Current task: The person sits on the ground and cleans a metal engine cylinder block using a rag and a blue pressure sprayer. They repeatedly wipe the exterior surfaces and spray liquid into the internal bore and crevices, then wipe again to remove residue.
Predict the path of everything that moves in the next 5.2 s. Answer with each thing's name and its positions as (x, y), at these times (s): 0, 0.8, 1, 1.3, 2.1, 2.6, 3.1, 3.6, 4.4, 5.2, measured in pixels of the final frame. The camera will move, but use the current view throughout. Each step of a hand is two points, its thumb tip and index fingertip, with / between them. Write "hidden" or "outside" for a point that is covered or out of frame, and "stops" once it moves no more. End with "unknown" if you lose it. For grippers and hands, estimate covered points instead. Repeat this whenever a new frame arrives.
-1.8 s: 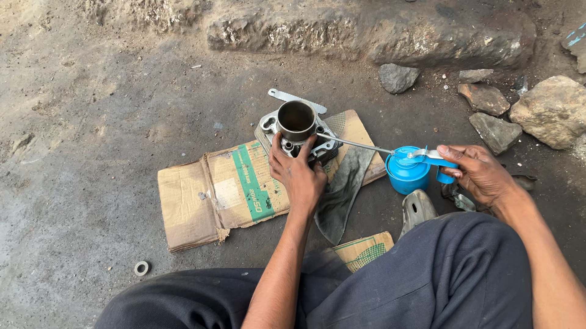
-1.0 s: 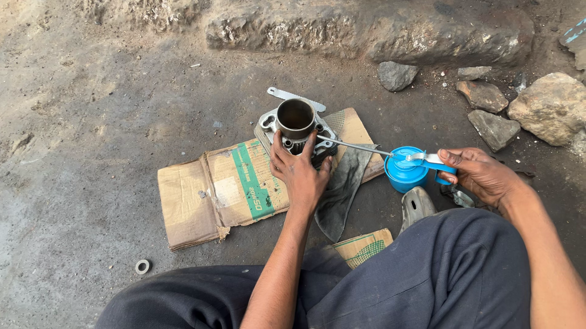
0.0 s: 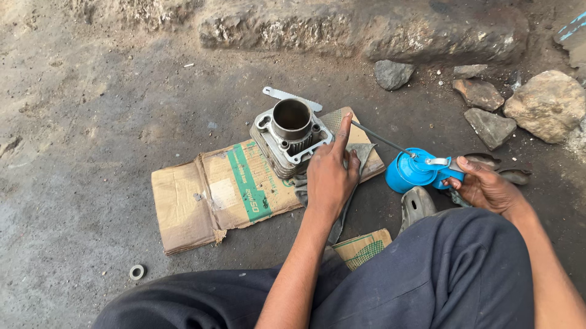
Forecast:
blue pump oil can: (412, 171) (409, 170) (410, 165) (407, 162) (398, 171) (395, 174) (396, 171) (384, 178) (390, 173) (408, 164)
left hand: (354, 157)/(344, 111) (349, 157)/(338, 113) (340, 155)/(319, 119) (333, 154)/(307, 131) (318, 191)/(293, 152) (282, 196)/(274, 155) (287, 195)/(280, 152) (284, 178)/(261, 147) (285, 177)/(266, 143) (279, 171)/(269, 142)
right hand: (460, 160)/(450, 168) (456, 158)/(448, 170) (449, 142)/(445, 157) (437, 127)/(441, 142) (423, 146)/(427, 161) (424, 152)/(417, 160) (423, 148)/(420, 153) (408, 153)/(409, 166) (417, 146)/(413, 152) (434, 153)/(436, 136)

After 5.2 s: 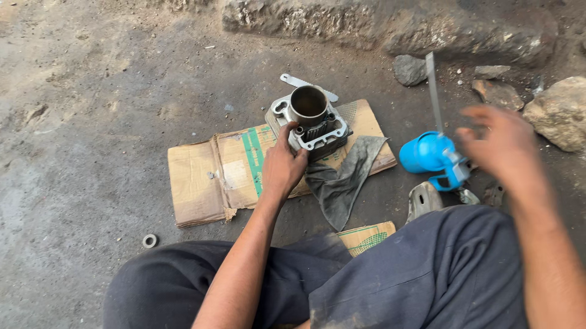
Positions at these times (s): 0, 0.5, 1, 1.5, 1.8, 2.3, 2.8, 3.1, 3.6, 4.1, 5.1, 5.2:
grey cloth rag: (342, 180) (342, 180) (342, 180) (342, 180) (342, 180) (342, 180) (342, 180) (342, 180) (342, 180) (328, 149) (325, 127) (325, 135)
left hand: (303, 150)/(294, 121) (305, 151)/(290, 118) (305, 149)/(290, 117) (298, 149)/(289, 118) (298, 149)/(287, 117) (299, 150)/(285, 116) (270, 132)/(246, 124) (259, 118)/(237, 111) (249, 106)/(233, 99) (287, 145)/(268, 144) (323, 147)/(328, 132) (312, 152)/(320, 139)
right hand: (455, 139)/(459, 123) (325, 157)/(302, 123) (330, 153)/(319, 125) (332, 149)/(324, 123) (322, 155)/(313, 125) (314, 152)/(305, 122) (291, 144)/(293, 107) (273, 154)/(294, 115) (272, 137)/(288, 101) (327, 189)/(332, 175) (341, 156)/(342, 137) (351, 153)/(342, 132)

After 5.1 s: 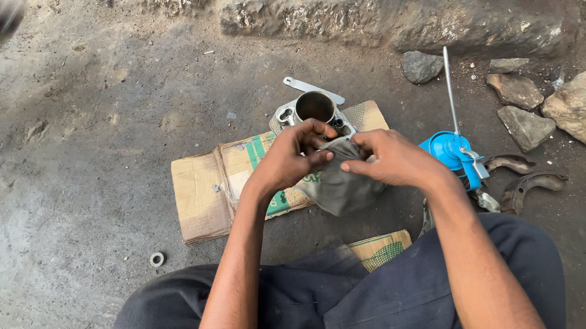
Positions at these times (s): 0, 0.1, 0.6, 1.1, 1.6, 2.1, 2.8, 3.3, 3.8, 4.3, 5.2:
grey cloth rag: (342, 180) (340, 184) (328, 194) (337, 188) (339, 186) (337, 188) (337, 192) (346, 178) (391, 121) (362, 123) (376, 201)
metal engine cylinder block: (313, 119) (313, 119) (313, 119) (313, 119) (313, 119) (313, 119) (313, 119) (313, 119) (315, 129) (311, 130) (311, 142)
left hand: (328, 162)/(333, 146) (317, 166)/(324, 152) (300, 178)/(309, 164) (300, 175)/(306, 162) (299, 175)/(305, 163) (300, 177)/(307, 164) (300, 178)/(307, 165) (337, 152)/(336, 140) (329, 163)/(276, 128) (314, 169)/(264, 119) (286, 167)/(268, 125)
right hand: (348, 170)/(348, 150) (358, 166)/(348, 144) (339, 160)/(340, 120) (358, 128)/(337, 103) (366, 135)/(337, 110) (367, 134)/(334, 106) (360, 134)/(340, 110) (349, 136)/(342, 129) (390, 102)/(397, 98) (337, 106)/(330, 102) (372, 158)/(373, 144)

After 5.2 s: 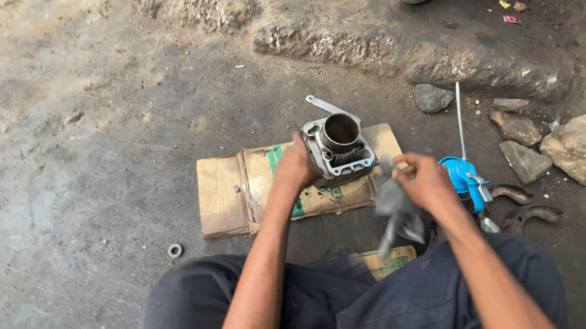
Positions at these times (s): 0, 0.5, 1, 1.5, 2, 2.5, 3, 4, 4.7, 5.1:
grey cloth rag: (396, 208) (326, 204) (354, 196) (366, 155) (385, 172) (354, 155) (356, 177) (339, 161) (344, 162) (353, 175)
metal engine cylinder block: (338, 149) (344, 141) (344, 141) (344, 141) (345, 142) (342, 142) (343, 141) (342, 141) (336, 130) (343, 142)
flat metal blade: (333, 109) (333, 109) (333, 109) (333, 109) (333, 109) (333, 109) (333, 109) (333, 109) (334, 98) (421, 93)
left hand: (311, 170)/(296, 130) (308, 151)/(294, 116) (351, 149)/(322, 88) (292, 127)/(270, 109) (311, 132)/(289, 108) (316, 137)/(298, 113) (334, 159)/(328, 140) (325, 153)/(327, 142) (320, 144)/(317, 136) (326, 151)/(324, 143)
right hand: (392, 170)/(393, 157) (335, 177)/(327, 167) (346, 141)/(348, 162) (364, 154)/(366, 149) (350, 170)/(345, 155) (345, 167)/(344, 157) (350, 152)/(354, 145) (348, 155)/(348, 148) (350, 111)/(357, 106) (414, 65)/(412, 62)

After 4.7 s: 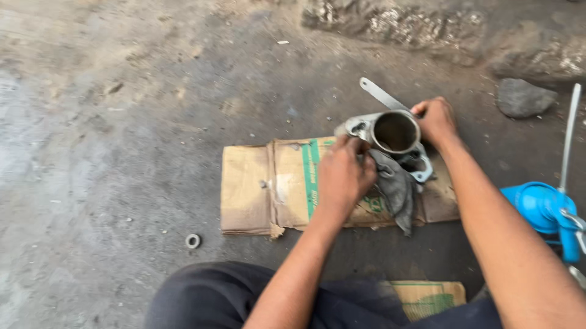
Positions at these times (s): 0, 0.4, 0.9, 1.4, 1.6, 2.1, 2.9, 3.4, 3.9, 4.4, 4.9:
grey cloth rag: (394, 186) (402, 203) (419, 203) (401, 199) (400, 199) (398, 199) (403, 200) (393, 193) (396, 203) (395, 201) (401, 199)
metal engine cylinder block: (389, 146) (396, 162) (398, 153) (394, 155) (395, 156) (394, 157) (402, 161) (395, 156) (396, 160) (396, 161) (407, 161)
flat metal blade: (390, 101) (521, 118) (489, 221) (447, 227) (419, 188) (413, 192) (413, 180) (403, 180) (403, 185) (403, 184) (408, 180)
left hand: (367, 160)/(365, 149) (373, 170)/(372, 160) (408, 164)/(412, 158) (376, 161)/(373, 156) (376, 158)/(375, 151) (378, 165)/(375, 159) (393, 179)/(370, 172) (383, 180)/(365, 165) (385, 179)/(378, 163) (380, 182)/(385, 172) (390, 178)/(383, 173)
right hand: (408, 116)/(416, 111) (515, 78)/(512, 72) (486, 183)/(461, 161) (429, 200)/(420, 175) (418, 187)/(423, 172) (418, 202)/(410, 175) (420, 189)/(416, 173) (414, 194)/(407, 174) (422, 198)/(412, 179) (422, 200)/(411, 179) (418, 194)/(414, 178)

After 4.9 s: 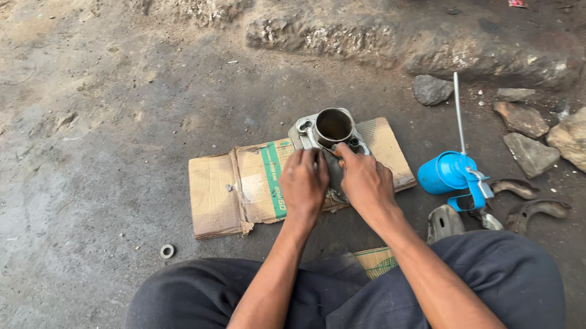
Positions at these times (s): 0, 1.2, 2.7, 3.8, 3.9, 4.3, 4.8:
grey cloth rag: (332, 171) (338, 148) (318, 145) (294, 121) (296, 118) (308, 129) (306, 132)
flat metal blade: (330, 151) (378, 138) (371, 137) (366, 138) stops
left hand: (320, 155)/(315, 153) (351, 167)/(335, 144) (297, 145)/(296, 137) (300, 143)/(306, 119) (300, 137)/(305, 113) (311, 153)/(321, 136) (309, 156)/(321, 139)
right hand: (345, 165)/(340, 153) (385, 148)/(390, 143) (378, 147)/(382, 143) (362, 151)/(373, 140) (361, 152)/(373, 139) (360, 158)/(375, 141) (373, 150)/(372, 145)

